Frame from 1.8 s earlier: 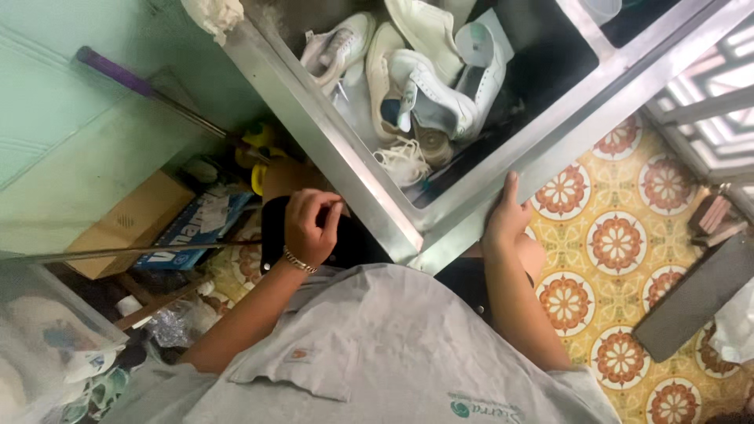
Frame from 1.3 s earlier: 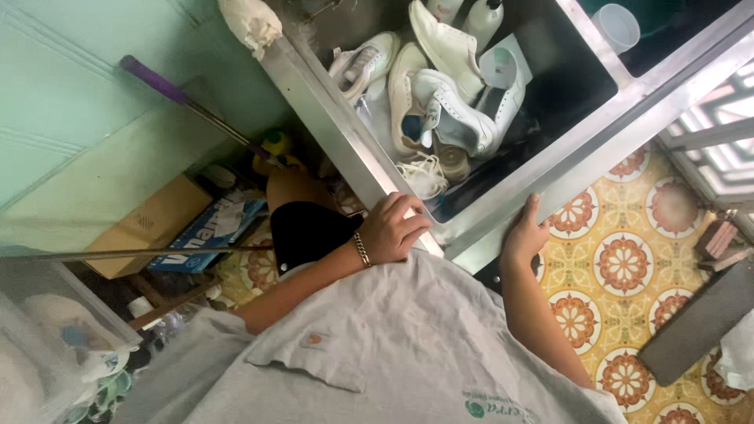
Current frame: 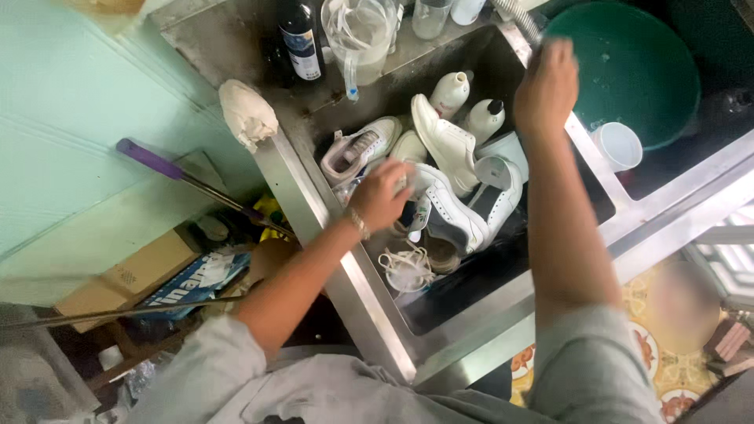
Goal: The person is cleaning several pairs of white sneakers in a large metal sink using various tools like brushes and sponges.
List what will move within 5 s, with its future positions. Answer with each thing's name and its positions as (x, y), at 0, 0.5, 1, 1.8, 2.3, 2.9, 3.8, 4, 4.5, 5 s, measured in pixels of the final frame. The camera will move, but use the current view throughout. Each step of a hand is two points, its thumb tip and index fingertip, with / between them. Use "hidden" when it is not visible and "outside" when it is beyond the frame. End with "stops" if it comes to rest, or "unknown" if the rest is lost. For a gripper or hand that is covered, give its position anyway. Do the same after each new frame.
thin blue brush: hidden hidden hidden hidden hidden (389, 191) (369, 4) (367, 3) (362, 2) hidden
flexible metal faucet with spray head: (533, 45) (471, 137) (471, 136) (451, 146) stops
left hand: (413, 183)/(417, 173) (433, 36)/outside (424, 96)/(430, 93) (373, 194)/(369, 195) (368, 175)/(372, 173) (336, 238)/(339, 210) (364, 202)/(358, 180) (364, 201)/(359, 180) (369, 206)/(362, 179) (363, 203)/(359, 180)
right hand: (530, 57)/(542, 42) (462, 148)/(480, 116) (462, 149)/(482, 120) (435, 161)/(459, 135) (440, 158)/(473, 133) (409, 163)/(393, 170) outside outside/(389, 1) outside outside/(417, 1)

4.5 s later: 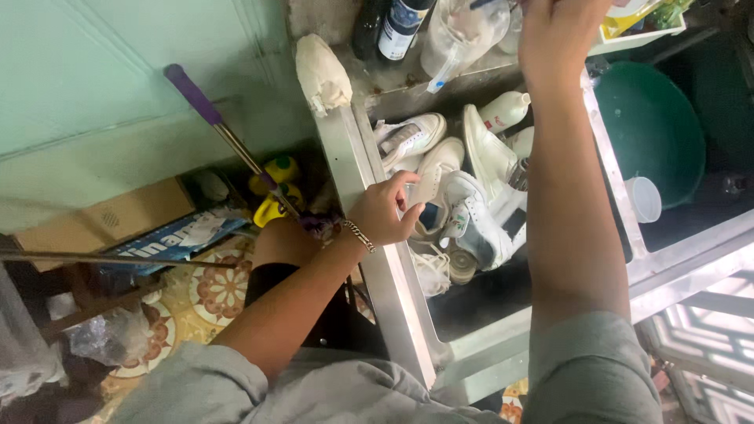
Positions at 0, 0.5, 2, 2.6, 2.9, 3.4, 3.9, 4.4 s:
white sneaker with green logo and floral tongue: (475, 220) (475, 220) (475, 220) (475, 220) (458, 221) (465, 193) (459, 196) (431, 170)
left hand: (422, 209)/(420, 181) (418, 205)/(417, 181) (458, 201)/(454, 197) (484, 175)/(478, 183) (471, 172)/(483, 174) (463, 191)/(443, 210) (447, 186)/(469, 196) (417, 177)/(421, 166)
right hand: outside outside/(554, 23) (502, 203)/(502, 195) (536, 207)/(538, 192) (470, 242)/(481, 216) (500, 208)/(505, 229) (504, 219)/(502, 247) (474, 212)/(488, 206)

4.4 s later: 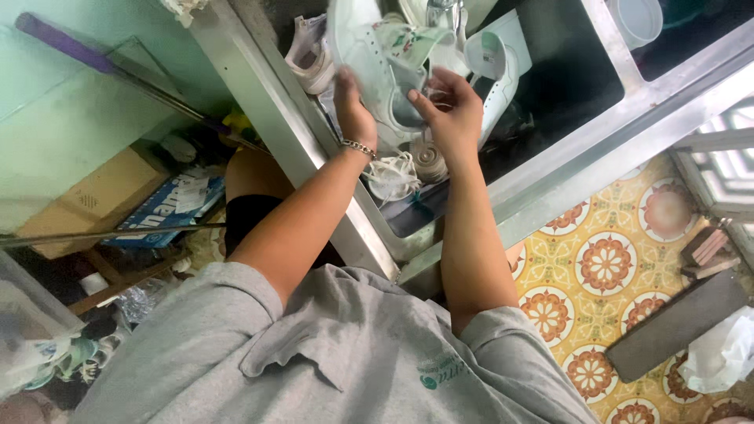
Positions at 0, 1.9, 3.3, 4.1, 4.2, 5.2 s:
white sneaker with green logo and floral tongue: (379, 65) (439, 84) (310, 107) (302, 105) (305, 100) (300, 95)
sneaker with tan sole: (430, 160) (430, 160) (430, 125) (536, 86) (525, 79) (534, 76)
cream sneaker with blue insole: (385, 65) (385, 65) (385, 65) (385, 65) (385, 65) (432, 76)
left hand: (344, 71)/(356, 59) (422, 26)/(420, 61) (263, 120)/(291, 120) (263, 111)/(285, 123) (261, 113)/(282, 127) (252, 116)/(276, 124)
right hand: (411, 91)/(429, 81) (466, 79)/(449, 90) (419, 135)/(450, 117) (529, 100)/(551, 76) (516, 90)/(532, 62) (462, 64)/(461, 69)

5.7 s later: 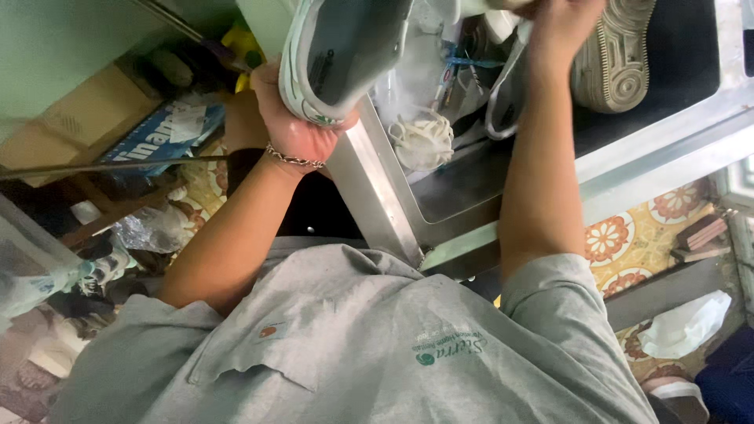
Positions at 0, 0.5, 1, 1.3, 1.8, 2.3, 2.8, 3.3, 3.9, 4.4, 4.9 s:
white sneaker with green logo and floral tongue: (348, 49) (345, 40) (354, 18) (358, 3) outside outside (378, 12) (392, 101) (422, 191) (428, 155) (437, 139)
cream sneaker with blue insole: (501, 9) (498, 16) (477, 2) (463, 4) outside stops
yellow scrub brush: hidden hidden hidden hidden hidden hidden (547, 21) (435, 127) (520, 141) (440, 144) (501, 155)
left hand: (285, 60)/(312, 80) (281, 61)/(309, 85) (279, 61)/(318, 76) (287, 59)/(325, 74) (284, 62)/(312, 69) (283, 60)/(328, 26) (286, 53)/(334, 22) (330, 153)/(342, 98) (373, 264)/(381, 198) (408, 188)/(396, 124) (403, 197)/(389, 137)
right hand: outside/(563, 0) (504, 12)/outside (462, 24)/outside (464, 12)/outside outside outside (549, 47)/(555, 7) (443, 148)/(435, 146) (515, 161)/(513, 131) (445, 148)/(440, 131) (430, 135)/(440, 109)

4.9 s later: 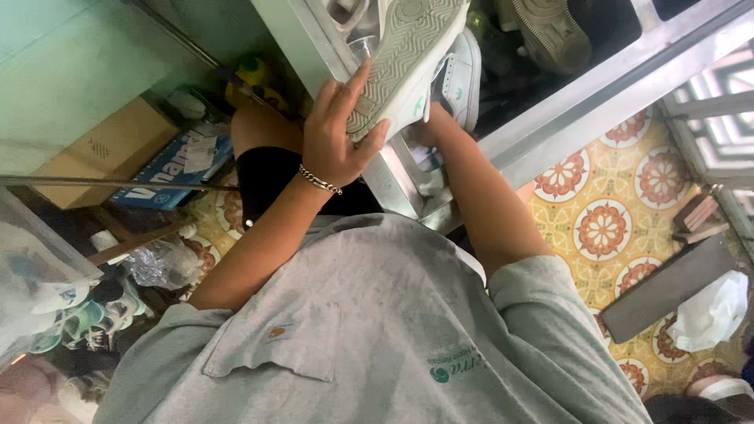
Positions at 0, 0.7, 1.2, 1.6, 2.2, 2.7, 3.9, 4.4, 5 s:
white sneaker with green logo and floral tongue: (403, 61) (458, 154) (459, 172) (454, 170) (461, 164) (458, 165) (448, 167) stops
yellow scrub brush: (469, 116) (564, 107) (517, 131) (499, 131) (515, 141) (483, 151) (470, 131) (493, 110) (498, 123)
left hand: (385, 121)/(366, 65) (428, 204)/(450, 159) (445, 220)/(451, 177) (439, 207)/(445, 172) (439, 210)/(445, 175) (436, 210)/(444, 176) (435, 209)/(442, 174) (436, 210)/(442, 174) (439, 212)/(427, 160)
right hand: (410, 129)/(416, 108) (557, 131)/(579, 116) (505, 143)/(538, 118) (487, 143)/(494, 124) (500, 153)/(501, 140) (481, 160)/(478, 152) (482, 134)/(477, 123) (488, 121)/(487, 107) (485, 140)/(481, 134)

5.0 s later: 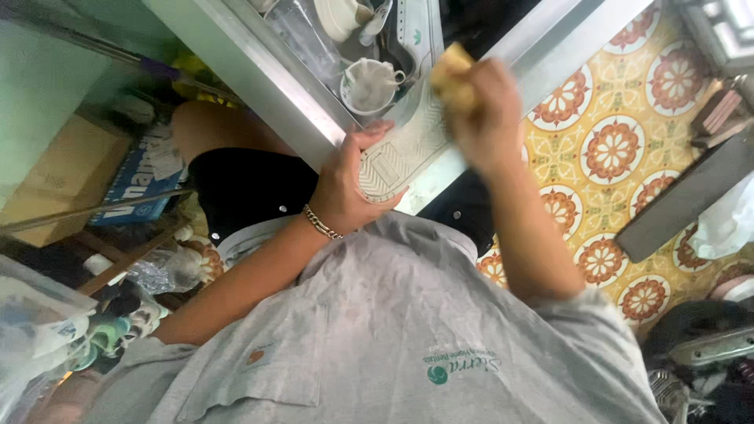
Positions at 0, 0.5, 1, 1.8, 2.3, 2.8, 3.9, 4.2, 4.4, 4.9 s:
yellow scrub brush: (455, 78) (459, 105) (394, 160) (390, 157) (418, 121) (373, 169) (449, 139) (459, 135) (407, 181) (428, 156)
right hand: (443, 101)/(437, 95) (448, 116)/(451, 99) (401, 166)/(400, 153) (391, 166)/(385, 158) (404, 146)/(402, 130) (379, 182)/(375, 176) (429, 160)/(435, 148) (442, 156)/(446, 147) (407, 185)/(407, 177) (416, 175)/(419, 162)

